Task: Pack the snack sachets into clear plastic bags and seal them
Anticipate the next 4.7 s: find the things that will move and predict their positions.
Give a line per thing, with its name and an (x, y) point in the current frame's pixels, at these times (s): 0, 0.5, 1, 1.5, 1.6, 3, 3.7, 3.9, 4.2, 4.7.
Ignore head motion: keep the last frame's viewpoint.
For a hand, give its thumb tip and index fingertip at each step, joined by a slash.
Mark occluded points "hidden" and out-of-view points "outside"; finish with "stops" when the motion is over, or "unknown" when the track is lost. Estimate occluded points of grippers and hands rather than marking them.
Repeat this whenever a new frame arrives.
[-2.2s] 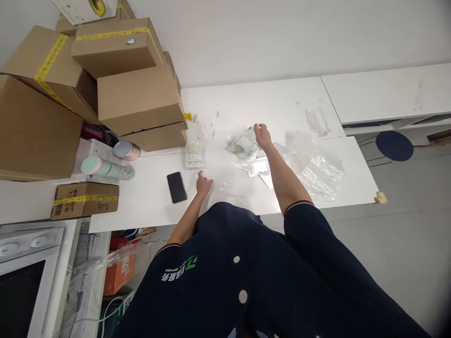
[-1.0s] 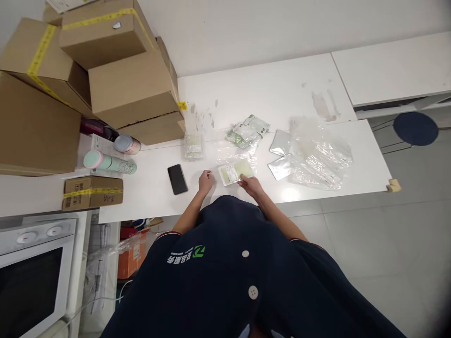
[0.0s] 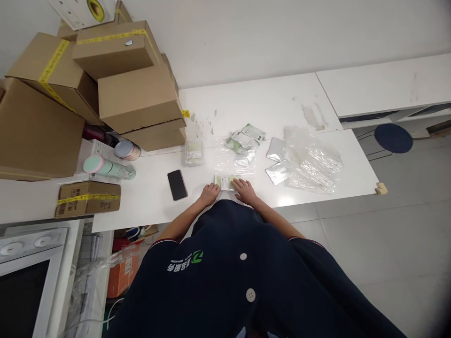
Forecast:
green and silver snack sachet: (228, 182) (225, 177) (224, 179) (225, 184) (224, 182) (228, 188) (230, 190) (228, 191) (222, 192) (223, 184)
clear plastic bag: (231, 169) (226, 163) (225, 165) (225, 180) (224, 180) (234, 176) (229, 189) (228, 190) (222, 192) (221, 185)
left hand: (217, 191)/(219, 193) (213, 173)/(214, 174) (217, 185)/(220, 175) (216, 186)/(217, 184) (216, 184)/(215, 182) (229, 181)/(225, 181) (229, 189)/(228, 172) (228, 189)/(231, 177) (223, 187)/(229, 183) (217, 183)/(213, 181)
right hand: (237, 194)/(232, 183) (236, 175)/(236, 173) (236, 183)/(227, 173) (237, 183)/(233, 184) (236, 179)/(233, 180) (244, 175)/(245, 180) (239, 177)/(237, 176) (232, 186)/(234, 186) (225, 188)/(225, 188) (225, 178)/(226, 180)

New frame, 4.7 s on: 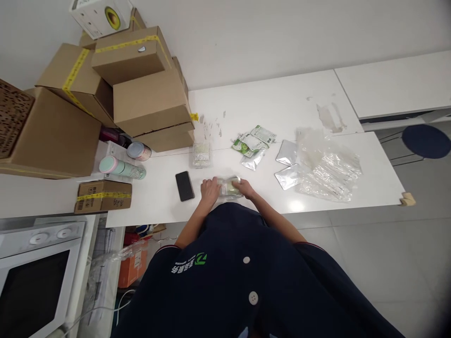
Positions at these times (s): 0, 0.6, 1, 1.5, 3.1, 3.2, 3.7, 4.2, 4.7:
green and silver snack sachet: (229, 188) (212, 189) (205, 176) (207, 176) (204, 180) stops
green and silver snack sachet: (287, 177) (287, 177) (287, 177) (287, 177) (282, 175) (286, 174) (249, 174) (237, 186) (235, 188)
clear plastic bag: (228, 188) (211, 188) (205, 176) (207, 176) (204, 180) stops
clear plastic bag: hidden hidden (332, 168) (332, 168) (230, 170) stops
left hand: (223, 186)/(220, 183) (217, 187)/(217, 187) (205, 179)/(193, 173) (206, 177)/(201, 172) (223, 183)/(222, 184) (226, 185)/(223, 181) (228, 193)/(221, 182) (225, 199)/(221, 183) (224, 199)/(226, 189)
right hand: (232, 181)/(233, 183) (223, 192)/(224, 194) (239, 188)/(239, 189) (306, 179)/(316, 181) (273, 175)/(284, 172) (274, 177)/(281, 174) (266, 172)/(263, 176) (249, 180)/(248, 181) (247, 188)/(247, 182)

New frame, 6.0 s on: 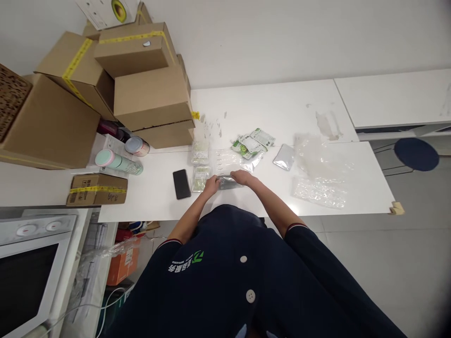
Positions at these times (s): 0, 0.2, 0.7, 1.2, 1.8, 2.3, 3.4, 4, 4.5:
green and silver snack sachet: (228, 181) (225, 180) (228, 182) (228, 186) (226, 188) (224, 188) (227, 193) (227, 195) (224, 197)
clear plastic bag: (227, 166) (225, 167) (227, 169) (228, 181) (226, 185) (224, 188) (227, 192) (227, 194) (224, 197)
left hand: (220, 180)/(220, 182) (218, 177)/(216, 177) (228, 184)/(224, 178) (223, 187)/(222, 189) (222, 186)/(220, 190) (224, 186)/(221, 185) (233, 184)/(231, 183) (228, 183)/(230, 177) (232, 193)/(233, 192)
right hand: (233, 177)/(232, 177) (232, 180)/(229, 173) (237, 185)/(230, 180) (239, 183)/(233, 182) (237, 192)/(228, 184) (230, 177)/(227, 175) (236, 183)/(234, 179) (235, 186)/(233, 181) (235, 198)/(239, 199)

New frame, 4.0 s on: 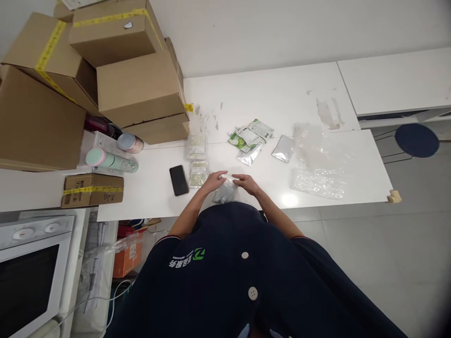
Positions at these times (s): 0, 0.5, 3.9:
left hand: (226, 179)/(228, 172) (230, 189)/(231, 187) (230, 166)/(230, 167)
right hand: (233, 181)/(231, 176) (233, 193)/(238, 194) (295, 164)/(288, 169)

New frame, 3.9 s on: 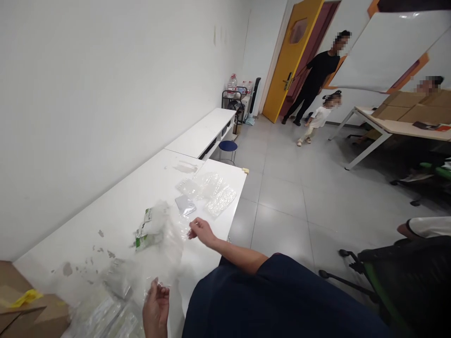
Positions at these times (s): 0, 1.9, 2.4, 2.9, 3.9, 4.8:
green and silver snack sachet: (185, 205) (186, 202) (206, 203) (212, 207) (186, 259) (186, 265)
clear plastic bag: (166, 246) (180, 229) (175, 237) (180, 241) (175, 246) (175, 245)
left hand: (155, 280)/(157, 280) (167, 237)/(163, 239) (149, 235)/(149, 241) (147, 231)/(148, 233) (188, 286)/(181, 280) (182, 289)/(183, 290)
right hand: (187, 222)/(191, 227) (193, 200)/(194, 200) (215, 206)/(211, 203) (219, 202)/(217, 202) (192, 244)/(192, 247) (198, 261)/(186, 262)

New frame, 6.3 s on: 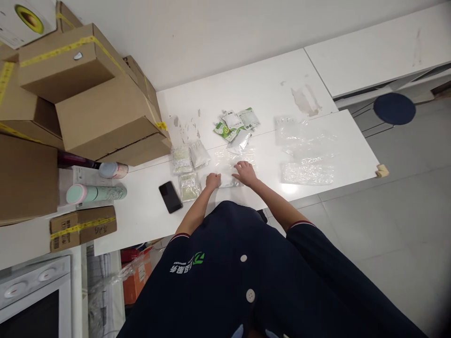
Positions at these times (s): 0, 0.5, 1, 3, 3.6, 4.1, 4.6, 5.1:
green and silver snack sachet: (228, 178) (226, 183) (225, 180) (231, 192) (225, 201) (214, 183) (208, 180) (209, 178)
clear plastic bag: (230, 166) (230, 171) (225, 177) (230, 187) (225, 200) (213, 183) (208, 180) (209, 178)
left hand: (220, 175)/(219, 181) (214, 184)/(217, 175) (216, 186)/(216, 190) (229, 183)/(223, 173) (220, 199)/(218, 197) (208, 188)/(209, 189) (218, 189)/(220, 192) (224, 192)/(223, 192)
right hand: (234, 176)/(235, 167) (240, 188)/(232, 179) (238, 179)/(233, 176) (242, 178)/(241, 174) (228, 193)/(225, 194) (226, 182)/(224, 174) (221, 194)/(214, 191) (282, 149)/(285, 146)

